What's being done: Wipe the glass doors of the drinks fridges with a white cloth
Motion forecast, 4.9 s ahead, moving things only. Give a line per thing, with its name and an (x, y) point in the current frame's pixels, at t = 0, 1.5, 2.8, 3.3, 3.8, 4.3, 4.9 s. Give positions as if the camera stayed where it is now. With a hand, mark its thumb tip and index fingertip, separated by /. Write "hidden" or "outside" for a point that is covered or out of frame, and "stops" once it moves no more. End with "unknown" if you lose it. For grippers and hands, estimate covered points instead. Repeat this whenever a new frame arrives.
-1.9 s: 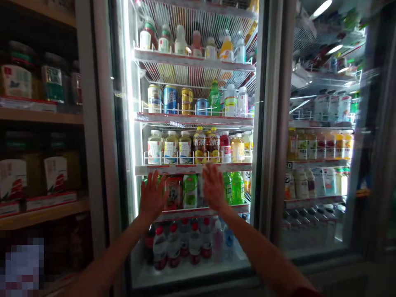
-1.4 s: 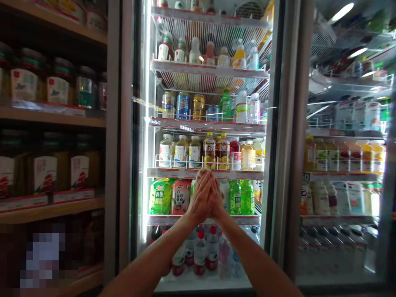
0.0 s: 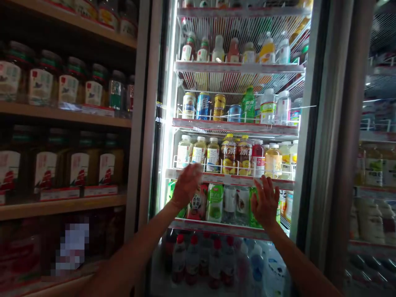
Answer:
white cloth: (197, 172) (202, 194) (204, 188) (204, 165) (227, 167) (246, 185) (299, 195)
left hand: (197, 181)/(204, 173) (192, 199)/(203, 198) (199, 194)/(208, 184) (183, 190)/(182, 174) (189, 190)/(183, 173) (190, 198)/(185, 182) (190, 221)/(186, 201)
right hand: (254, 194)/(255, 181) (254, 195)/(255, 182) (241, 197)/(241, 182) (210, 180)/(204, 170) (232, 179)/(226, 169) (253, 198)/(244, 187) (281, 208)/(288, 192)

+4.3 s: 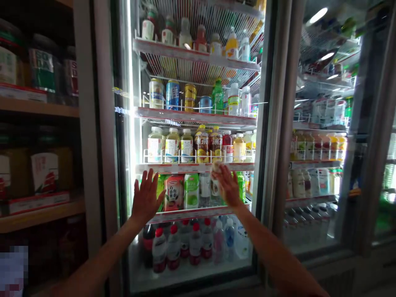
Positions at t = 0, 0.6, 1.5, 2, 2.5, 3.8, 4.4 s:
white cloth: (217, 170) (255, 172) (173, 186) (131, 222) (163, 227) (217, 209) (258, 183)
left hand: (164, 189)/(157, 174) (166, 211)/(161, 193) (125, 251)/(138, 231) (107, 261)/(118, 237) (135, 250)/(144, 229) (183, 242)/(190, 223) (189, 236)/(194, 217)
right hand: (223, 180)/(215, 172) (244, 185)/(248, 171) (179, 207)/(169, 192) (142, 233)/(124, 223) (175, 226)/(161, 220) (222, 218)/(215, 206) (250, 200)/(254, 188)

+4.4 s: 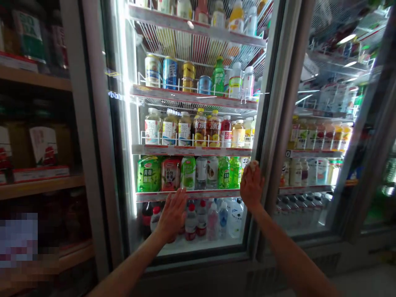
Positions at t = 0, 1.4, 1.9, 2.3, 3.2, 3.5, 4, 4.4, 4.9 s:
white cloth: (253, 167) (141, 207) (124, 222) (170, 204) (222, 149) (214, 151) (239, 117) (218, 104) (206, 93)
left hand: (183, 211)/(188, 195) (112, 229)/(120, 209) (101, 235)/(107, 215) (130, 225)/(136, 207) (149, 182)/(150, 167) (157, 156)/(155, 140) (149, 139)/(149, 124) (147, 140)/(147, 125) (149, 142)/(149, 125)
right hand: (244, 183)/(249, 171) (156, 210)/(137, 200) (134, 224)/(115, 218) (181, 205)/(167, 197) (218, 164)/(217, 151) (220, 160)/(216, 147) (229, 127)/(229, 116) (210, 116)/(207, 100) (193, 115)/(193, 97)

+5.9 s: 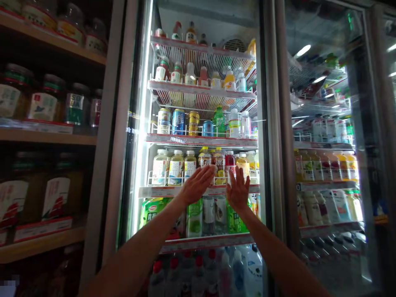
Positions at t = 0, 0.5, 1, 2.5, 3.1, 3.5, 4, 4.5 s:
white cloth: (212, 172) (203, 164) (197, 175) hidden (159, 203) (134, 213) (130, 198) (168, 200)
left hand: (203, 179)/(212, 170) (200, 174)/(210, 164) (194, 197)/(204, 187) (220, 264)/(232, 261) (151, 223)/(164, 213) (128, 235)/(141, 221) (129, 223)/(136, 207) (158, 208)/(168, 196)
right hand: (228, 185)/(230, 170) (233, 186)/(234, 172) (243, 209)/(243, 194) (264, 259)/(260, 238) (216, 253)/(211, 234) (201, 261)/(194, 242) unknown

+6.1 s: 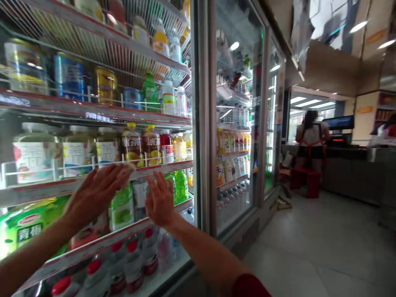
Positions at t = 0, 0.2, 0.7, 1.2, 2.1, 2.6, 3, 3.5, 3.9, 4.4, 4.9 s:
white cloth: (127, 172) (117, 170) (159, 164) (186, 161) (179, 151) (169, 151) (157, 158) (126, 190) (101, 198) (164, 172) (139, 145)
left hand: (107, 181)/(120, 163) (110, 193)/(113, 172) (69, 204)/(50, 183) (72, 203)/(51, 182) (69, 204)/(52, 183) (67, 204)/(52, 183) (64, 214)/(51, 192) (66, 226)/(59, 203) (66, 235)/(59, 212) (75, 237)/(63, 216) (24, 264)/(22, 236)
right hand: (147, 196)/(146, 179) (103, 191)/(104, 170) unknown

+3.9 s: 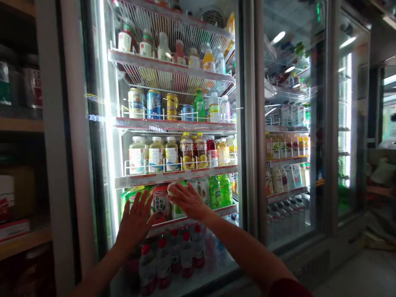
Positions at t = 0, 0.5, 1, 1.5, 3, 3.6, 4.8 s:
white cloth: (173, 191) (215, 175) (197, 151) (167, 167) (139, 105) (102, 185) (241, 155)
left hand: (155, 213)/(153, 196) (160, 216)/(155, 199) (137, 226)/(137, 207) (128, 194)/(123, 176) (104, 165)/(94, 146) (78, 177)/(74, 159) (173, 196)/(175, 181)
right hand: (183, 196)/(172, 190) (211, 183)/(207, 171) (190, 167)/(191, 154) (177, 172)/(166, 163) (142, 123)/(134, 108) (120, 182)/(103, 183) (233, 164)/(233, 154)

